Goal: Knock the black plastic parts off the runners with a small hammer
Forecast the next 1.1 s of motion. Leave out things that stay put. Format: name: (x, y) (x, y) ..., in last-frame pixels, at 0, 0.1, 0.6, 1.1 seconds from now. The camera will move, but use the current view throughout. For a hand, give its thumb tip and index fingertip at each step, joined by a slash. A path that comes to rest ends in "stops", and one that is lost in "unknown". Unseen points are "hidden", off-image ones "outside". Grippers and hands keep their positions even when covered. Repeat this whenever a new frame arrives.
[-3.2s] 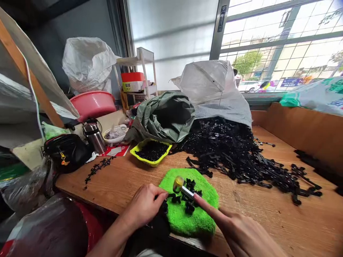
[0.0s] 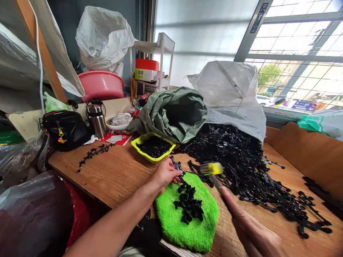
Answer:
small yellow-headed hammer: (215, 179) (196, 189) (196, 186) (208, 183)
right hand: (236, 222)/(220, 193) (229, 223)/(208, 196) (223, 214)/(208, 189) (234, 216)/(217, 192)

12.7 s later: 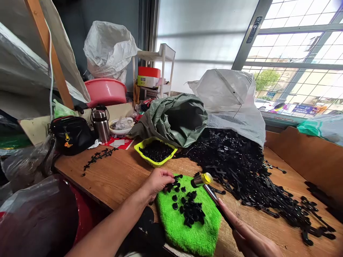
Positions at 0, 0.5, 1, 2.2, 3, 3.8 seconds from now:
small yellow-headed hammer: hidden (200, 187) (198, 182) hidden (217, 183) (198, 192)
black plastic runner: (174, 181) (174, 181) (175, 182) (185, 178) stops
left hand: (176, 181)/(175, 180) (176, 182)/(175, 179) (175, 182)/(174, 178) (190, 179)/(182, 171) stops

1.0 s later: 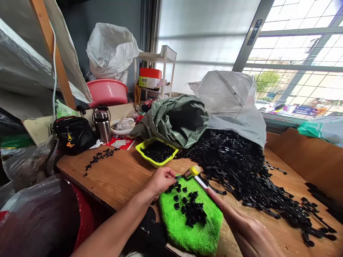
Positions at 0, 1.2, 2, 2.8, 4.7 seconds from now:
small yellow-headed hammer: (200, 181) hidden (219, 183) (200, 191) hidden
black plastic runner: (176, 181) (186, 178) (186, 178) (184, 178) (171, 194)
left hand: (176, 181)/(176, 178) (191, 178)/(183, 171) (191, 178)/(183, 170) (189, 179)/(181, 170) (172, 190)/(172, 191)

